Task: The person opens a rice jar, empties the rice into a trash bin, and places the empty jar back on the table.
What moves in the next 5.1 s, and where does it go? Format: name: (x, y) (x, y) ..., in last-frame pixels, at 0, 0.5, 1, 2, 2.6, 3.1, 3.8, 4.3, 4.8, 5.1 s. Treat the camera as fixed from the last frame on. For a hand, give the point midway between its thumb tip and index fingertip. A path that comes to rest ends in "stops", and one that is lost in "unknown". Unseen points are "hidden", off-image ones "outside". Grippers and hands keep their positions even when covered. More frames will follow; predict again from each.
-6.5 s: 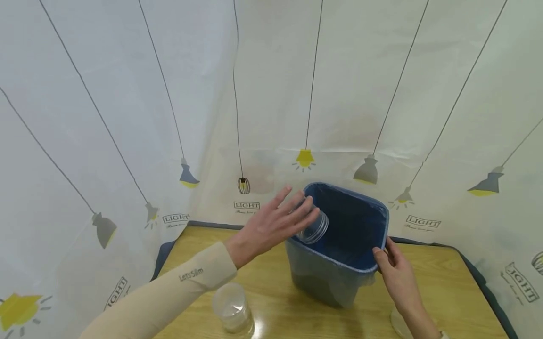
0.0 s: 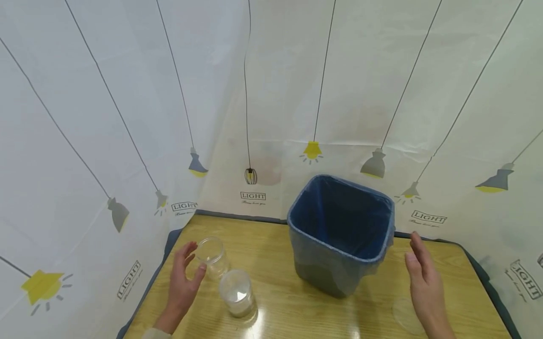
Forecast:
clear plastic rice jar: (238, 295) (238, 295) (237, 296) (262, 278) (310, 284) (320, 284) (324, 280) (324, 283) stops
clear round jar lid: (235, 285) (235, 285) (235, 286) (264, 270) (320, 280) (334, 278) (341, 272) (342, 274) stops
left hand: (204, 248) (228, 275) (238, 285) (267, 274) (307, 281) (317, 279) (326, 277) stops
right hand: (404, 236) (409, 245) (405, 250) (398, 248) (357, 262) (325, 260) (328, 256) (329, 259) stops

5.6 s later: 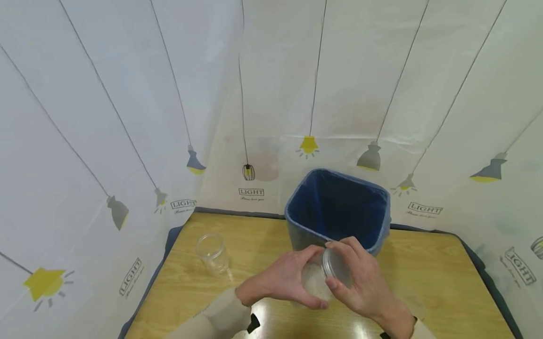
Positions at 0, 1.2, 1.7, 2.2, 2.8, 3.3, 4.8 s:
clear plastic rice jar: (319, 276) (316, 266) (318, 269) (315, 276) (318, 265) stops
clear round jar lid: (336, 268) (327, 261) (332, 266) (329, 273) (332, 261) stops
left hand: (324, 273) (315, 264) (317, 265) (315, 271) (315, 261) stops
right hand: (324, 256) (324, 252) (317, 259) (315, 272) (324, 249) (323, 259) (321, 261)

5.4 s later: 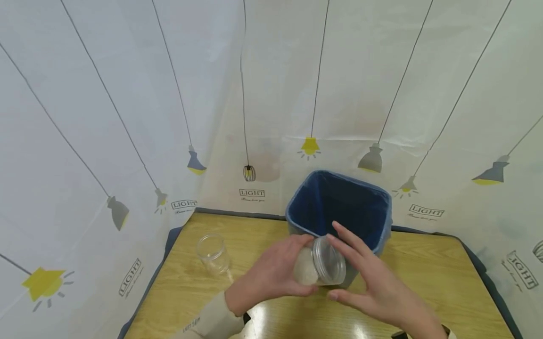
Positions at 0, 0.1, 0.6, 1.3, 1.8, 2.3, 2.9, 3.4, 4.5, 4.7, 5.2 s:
clear plastic rice jar: (316, 264) (315, 261) (314, 266) (320, 263) (315, 267) (317, 261) (317, 265) (315, 267) (300, 260) stops
clear round jar lid: (329, 261) (329, 258) (329, 266) (335, 262) (332, 266) (333, 259) (335, 265) (335, 267) (392, 285) (385, 292) (371, 305)
left hand: (315, 258) (314, 256) (311, 260) (316, 258) (315, 261) (315, 256) (315, 260) (315, 262) (302, 259) stops
right hand: (326, 257) (327, 248) (316, 261) (322, 248) (320, 263) (329, 254) (324, 257) (327, 262) (381, 274) (374, 279) (359, 292)

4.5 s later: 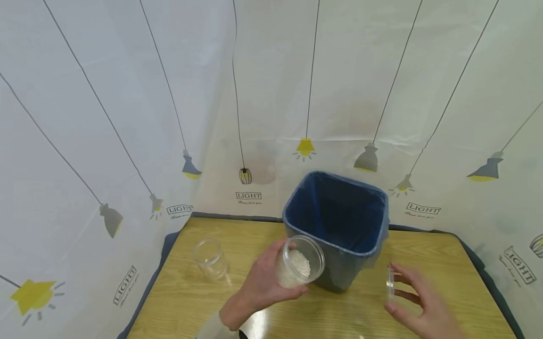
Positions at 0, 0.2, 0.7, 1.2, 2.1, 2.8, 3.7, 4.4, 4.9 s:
clear plastic rice jar: (298, 263) (298, 263) (294, 263) (294, 264) (294, 263) (292, 261) (286, 243) (286, 219) (286, 208)
clear round jar lid: (391, 285) (384, 293) (371, 306) (364, 312) (365, 316) stops
left hand: (299, 261) (298, 261) (295, 261) (294, 261) (294, 261) (292, 259) (286, 242) (284, 218) (285, 208)
right hand: (380, 274) (373, 279) (359, 294) (354, 305) (351, 309) (390, 238) (374, 221) stops

